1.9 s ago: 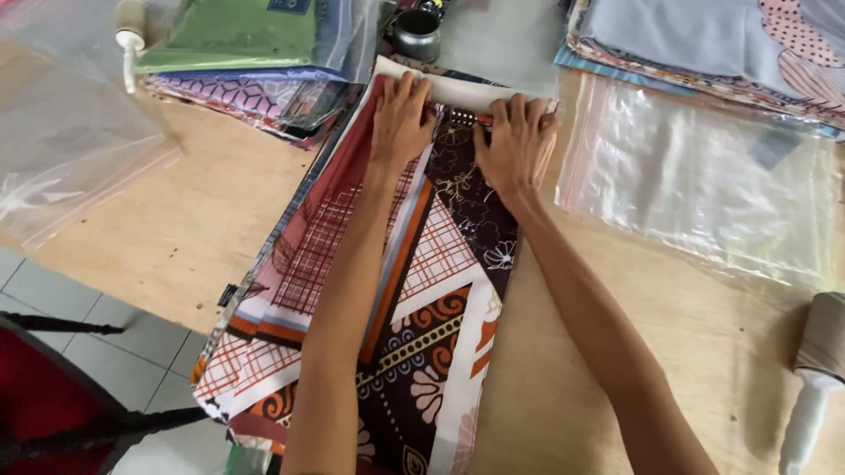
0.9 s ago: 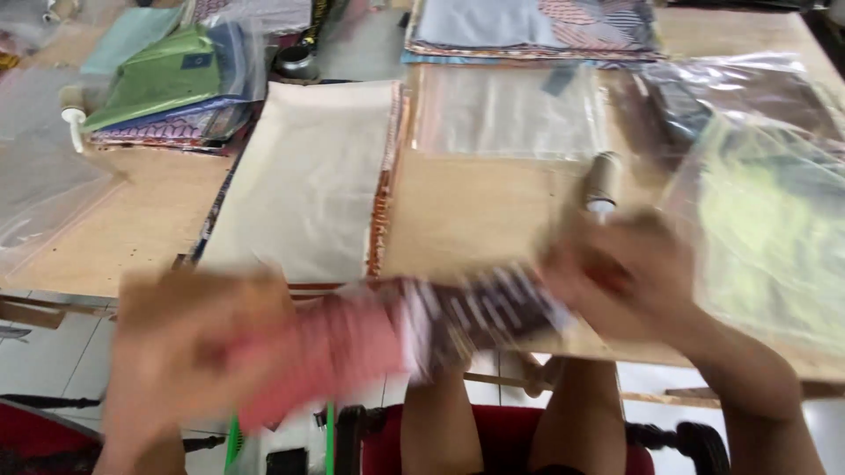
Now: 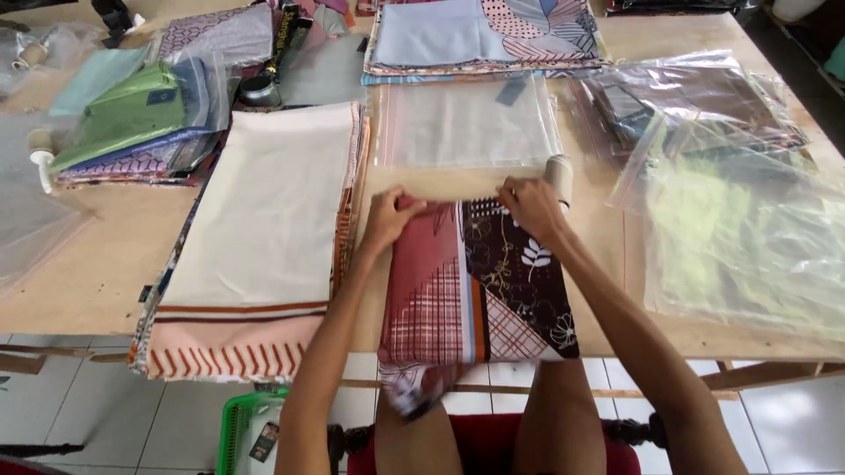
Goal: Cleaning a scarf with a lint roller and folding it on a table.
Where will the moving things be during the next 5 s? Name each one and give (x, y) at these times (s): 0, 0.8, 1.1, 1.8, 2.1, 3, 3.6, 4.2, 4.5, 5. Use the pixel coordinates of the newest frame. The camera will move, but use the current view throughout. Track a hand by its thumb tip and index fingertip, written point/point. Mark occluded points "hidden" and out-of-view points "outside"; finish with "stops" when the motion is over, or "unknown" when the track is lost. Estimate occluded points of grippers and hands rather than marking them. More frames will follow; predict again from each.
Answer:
white-handled lint roller: (560, 187) (570, 201) (574, 169) (541, 160) (530, 164) (533, 169) (543, 174) (534, 173) stops
left hand: (432, 205)/(411, 208) (420, 217)/(401, 215) (416, 222)/(402, 222) (416, 214)/(431, 210) (432, 230)/(437, 208) (448, 213)/(447, 216) (443, 206)/(444, 212) (442, 206)/(445, 209) (435, 210)/(437, 215) (445, 208)/(447, 212)
right hand: (499, 194)/(504, 200) (548, 226)/(579, 220) (577, 190)/(589, 182) (535, 194)/(550, 180) (531, 207)/(545, 186) (535, 205)/(550, 188) (541, 211)/(561, 192) (536, 215)/(552, 194) (540, 215)/(555, 194) (529, 218)/(552, 194)

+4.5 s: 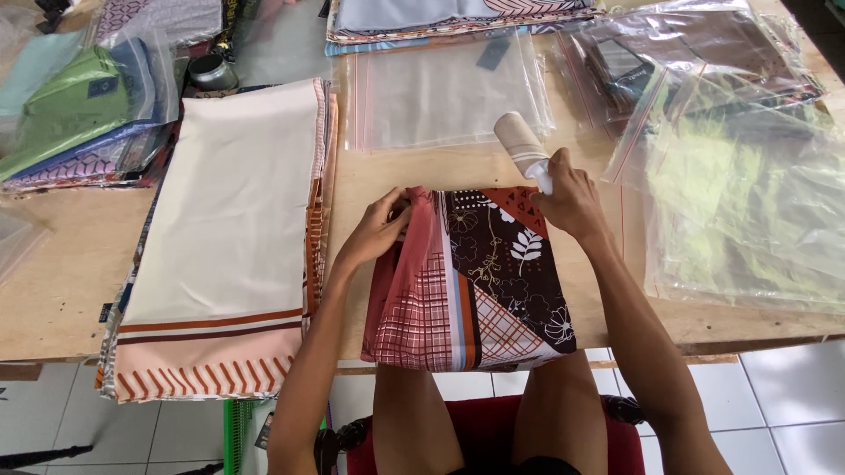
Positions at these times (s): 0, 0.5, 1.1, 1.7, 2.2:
red and brown patterned scarf: (467, 278) (468, 279) (468, 279) (463, 278) (438, 323)
white-handled lint roller: (528, 156) (522, 151) (519, 157) (526, 136) (500, 206)
left hand: (414, 203)/(418, 206) (423, 202)/(427, 205) (424, 202)/(428, 204) (397, 255)/(394, 233) (391, 274)/(403, 289)
right hand: (531, 199)/(547, 174) (519, 203)/(544, 175) (522, 203)/(540, 177) (510, 188)/(542, 161) (488, 286)/(540, 245)

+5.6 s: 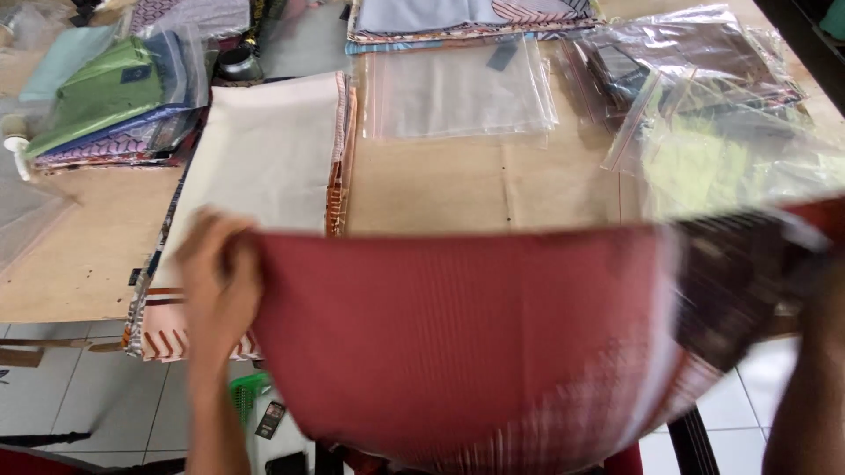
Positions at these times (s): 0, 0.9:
red and brown patterned scarf: (528, 336) (508, 289)
left hand: (246, 250)/(261, 247) (347, 203)/(355, 198)
right hand: (785, 252)/(793, 263) (656, 174)/(673, 163)

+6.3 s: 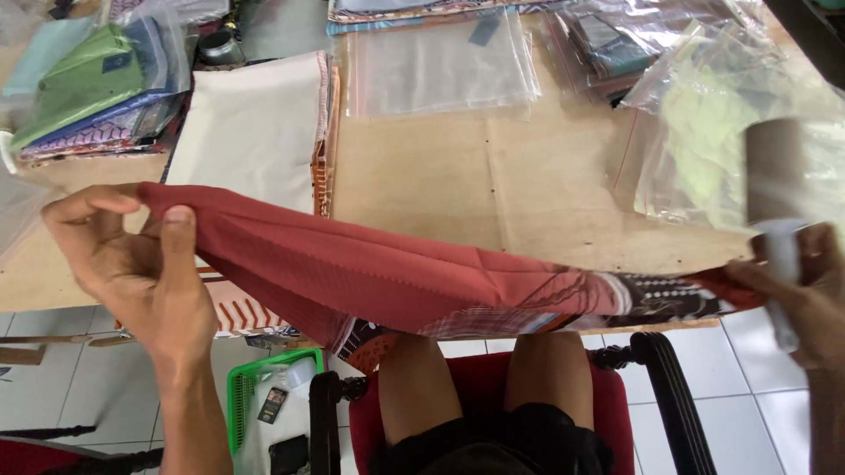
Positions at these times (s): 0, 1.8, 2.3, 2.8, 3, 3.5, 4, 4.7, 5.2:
red and brown patterned scarf: (449, 284) (515, 264) (505, 232) (498, 229) (500, 230) (498, 220) (497, 217) (496, 223) (497, 226)
white-handled lint roller: (776, 211) hidden (674, 94) (573, 124) (534, 135) (322, 229) (308, 219) (296, 212) (453, 142)
left hand: (174, 199)/(127, 219) (281, 144)/(284, 157) (345, 157)/(344, 164) (365, 294)/(364, 290) (377, 346)/(365, 331) (370, 329)/(356, 320) (367, 323)/(360, 327) (324, 346)/(330, 351) (398, 283)/(382, 277)

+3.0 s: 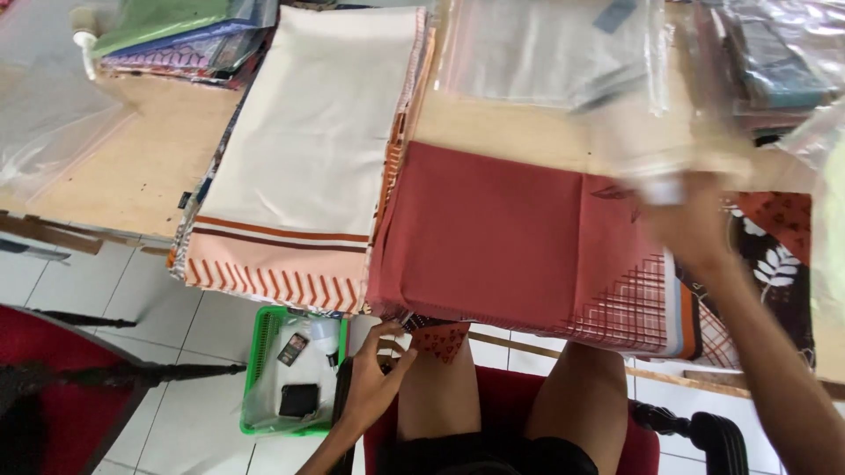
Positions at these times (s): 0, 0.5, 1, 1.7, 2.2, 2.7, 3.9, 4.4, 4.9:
red and brown patterned scarf: (574, 257) (575, 245) (574, 243) (572, 250) (573, 255) (558, 265) (563, 259) (636, 296) (592, 310)
white-handled lint roller: (650, 161) (381, 210) (369, 198) (358, 187) (549, 147) outside outside hidden hidden
left hand: (412, 349)/(402, 329) (407, 327)/(394, 312) (405, 320)/(396, 319) (357, 333)/(362, 340) (453, 298)/(437, 287) (464, 171)/(443, 151) (442, 135)/(432, 145) (333, 183)/(331, 190) (351, 171)/(356, 178)
right hand: (635, 186)/(664, 163) (424, 205)/(427, 214) (403, 204)/(411, 208) (389, 198)/(396, 195) (576, 185)/(576, 178) outside (832, 191)/(827, 193) unknown

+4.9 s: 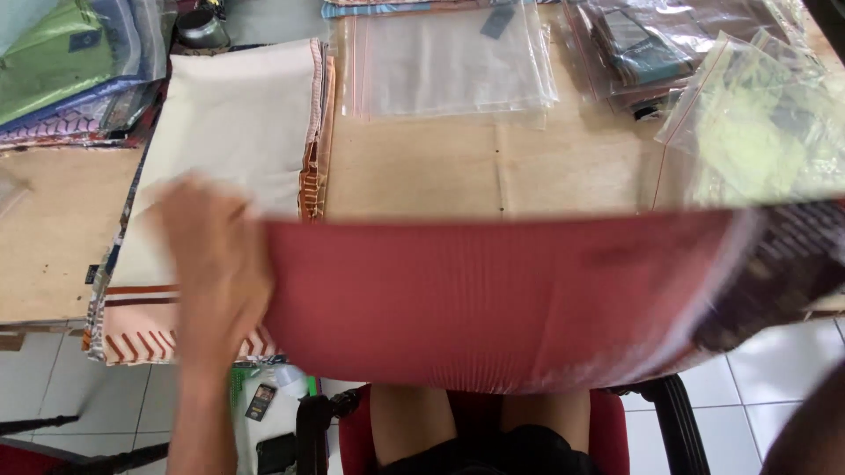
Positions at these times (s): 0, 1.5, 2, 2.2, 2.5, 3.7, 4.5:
red and brown patterned scarf: (528, 297) (494, 241) stops
white-handled lint roller: hidden (523, 301) (617, 289) (593, 297) (725, 289) (536, 218) (665, 193)
left hand: (238, 216)/(246, 221) (431, 269)/(412, 219) (432, 270)/(411, 217) (432, 270)/(411, 217) (432, 267)/(411, 218) (451, 206)/(434, 157) (450, 206)/(434, 158)
right hand: (842, 187)/(839, 177) (537, 347)/(538, 341) (630, 358)/(637, 382) (612, 344)/(602, 360) (717, 335)/(712, 323) (554, 254)/(554, 247) (657, 229)/(673, 221)

